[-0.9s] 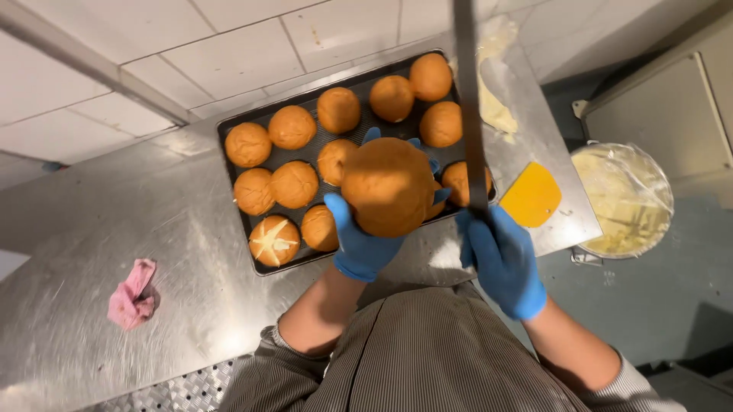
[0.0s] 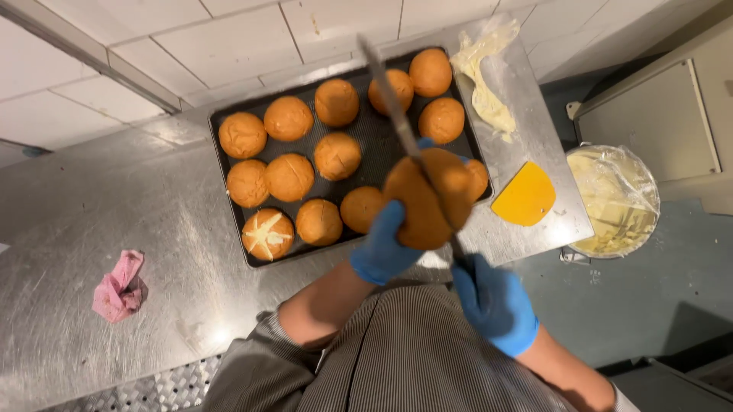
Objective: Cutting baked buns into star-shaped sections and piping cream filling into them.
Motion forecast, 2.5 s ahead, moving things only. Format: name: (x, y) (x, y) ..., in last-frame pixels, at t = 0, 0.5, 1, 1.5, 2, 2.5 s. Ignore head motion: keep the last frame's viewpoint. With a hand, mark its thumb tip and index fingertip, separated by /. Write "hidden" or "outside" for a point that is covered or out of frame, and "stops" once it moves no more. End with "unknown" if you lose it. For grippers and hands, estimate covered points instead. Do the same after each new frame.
round golden-brown bun: (428, 198) (404, 188) (396, 175) (396, 180) (390, 180) (407, 187)
long serrated bread knife: (419, 164) (409, 185) (414, 163) (413, 193) stops
left hand: (382, 201)/(419, 175) (344, 184)/(398, 147) (342, 167)/(392, 139) (353, 178)/(396, 148) (347, 183)/(391, 160) (344, 187)/(399, 160)
right hand: (454, 275)/(458, 270) (456, 283)/(453, 282) (472, 277)/(477, 270) (464, 284)/(469, 278) (461, 288)/(468, 278) (460, 278)/(466, 271)

